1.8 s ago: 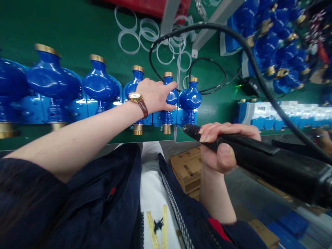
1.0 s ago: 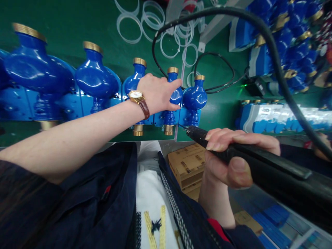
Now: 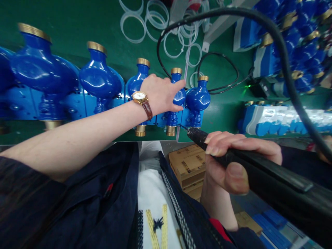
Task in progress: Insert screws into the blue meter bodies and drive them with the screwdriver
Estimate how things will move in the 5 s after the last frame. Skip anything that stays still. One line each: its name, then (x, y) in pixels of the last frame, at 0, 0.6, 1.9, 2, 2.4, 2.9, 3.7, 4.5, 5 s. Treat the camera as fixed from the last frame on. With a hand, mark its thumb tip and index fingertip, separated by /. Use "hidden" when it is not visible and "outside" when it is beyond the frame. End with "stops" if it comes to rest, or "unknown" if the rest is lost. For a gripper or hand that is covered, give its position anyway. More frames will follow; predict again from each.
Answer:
black electric screwdriver: (270, 176) (272, 174) (263, 169) (260, 172) (270, 170) (287, 186) (275, 181) outside (305, 171)
left hand: (184, 108)/(182, 85) (183, 109)/(182, 84) (184, 108)/(183, 85) (184, 108)/(182, 85) (183, 108)/(182, 84) (206, 112)/(208, 90) (206, 114)/(207, 89) (205, 111)/(203, 90) (204, 110)/(201, 89)
right hand: (227, 161)/(241, 147) (230, 162)/(245, 146) (216, 155)/(231, 143) (214, 155)/(228, 142) (227, 151)/(232, 139) (249, 162)/(255, 150) (233, 158)/(239, 149) (322, 192)/(328, 174) (272, 156)/(279, 146)

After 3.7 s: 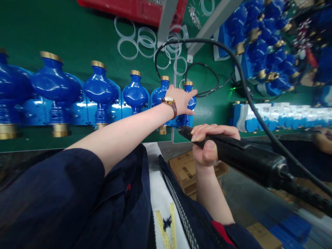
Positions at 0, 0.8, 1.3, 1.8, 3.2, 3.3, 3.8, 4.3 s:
black electric screwdriver: (239, 154) (331, 182) (274, 151) (265, 145) (274, 148) (270, 146) stops
right hand: (207, 140)/(213, 134) (273, 158)/(278, 144) (246, 141)/(252, 133) (236, 138)/(243, 130) (244, 140)/(251, 131) (244, 140)/(249, 130) (246, 140)/(250, 131) (241, 138)/(248, 130)

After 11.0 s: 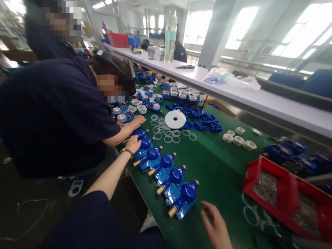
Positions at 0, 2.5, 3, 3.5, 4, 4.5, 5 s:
blue meter body with brass ends: (139, 136) (173, 165) stops
handful of small silver screws: hidden hidden (319, 204) (282, 242) outside outside outside
left hand: (140, 140)/(139, 137) (220, 228)/(212, 224) (258, 220)/(261, 226) outside outside outside outside
right hand: (201, 211)/(200, 204) (275, 196)/(279, 197) (317, 204)/(304, 197) outside outside outside outside

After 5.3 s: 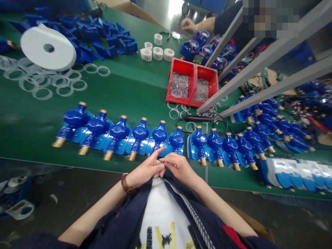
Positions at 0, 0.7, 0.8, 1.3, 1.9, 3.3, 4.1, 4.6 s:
handful of small silver screws: (160, 163) hidden hidden hidden (135, 162) (115, 156) (102, 155) (103, 153)
left hand: (167, 164)/(166, 149) (157, 157)/(154, 160) (157, 157)/(154, 162) (155, 156)/(151, 161) (142, 150)/(148, 154) (122, 150)/(121, 150) (112, 151)/(112, 150) (111, 145)/(109, 145)
right hand: (165, 163)/(160, 164) (168, 144)/(168, 144) (162, 149)/(160, 149) (157, 158)/(156, 159) (170, 143)/(169, 144) (128, 149)/(129, 147) (155, 142)/(156, 142) (150, 141)/(152, 141)

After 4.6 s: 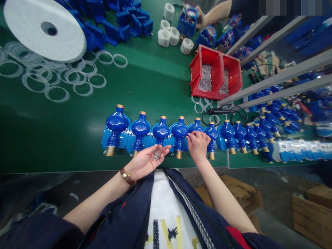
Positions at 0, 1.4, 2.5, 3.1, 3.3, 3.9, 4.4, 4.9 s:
handful of small silver screws: (156, 156) (148, 160) (150, 160) hidden hidden hidden (134, 166) (139, 168)
left hand: (158, 146)/(162, 148) (155, 150)/(154, 151) (156, 153)/(160, 149) (152, 151)/(154, 144) (152, 154)/(154, 146) (144, 152)/(145, 152) (139, 151)/(138, 151) (139, 153)/(140, 152)
right hand: (187, 137)/(187, 137) (175, 134)/(174, 135) (171, 139)/(171, 141) (153, 153)/(149, 153) (150, 156)/(147, 158) (155, 139)/(156, 141) (148, 146)/(152, 145) (150, 149)/(151, 150)

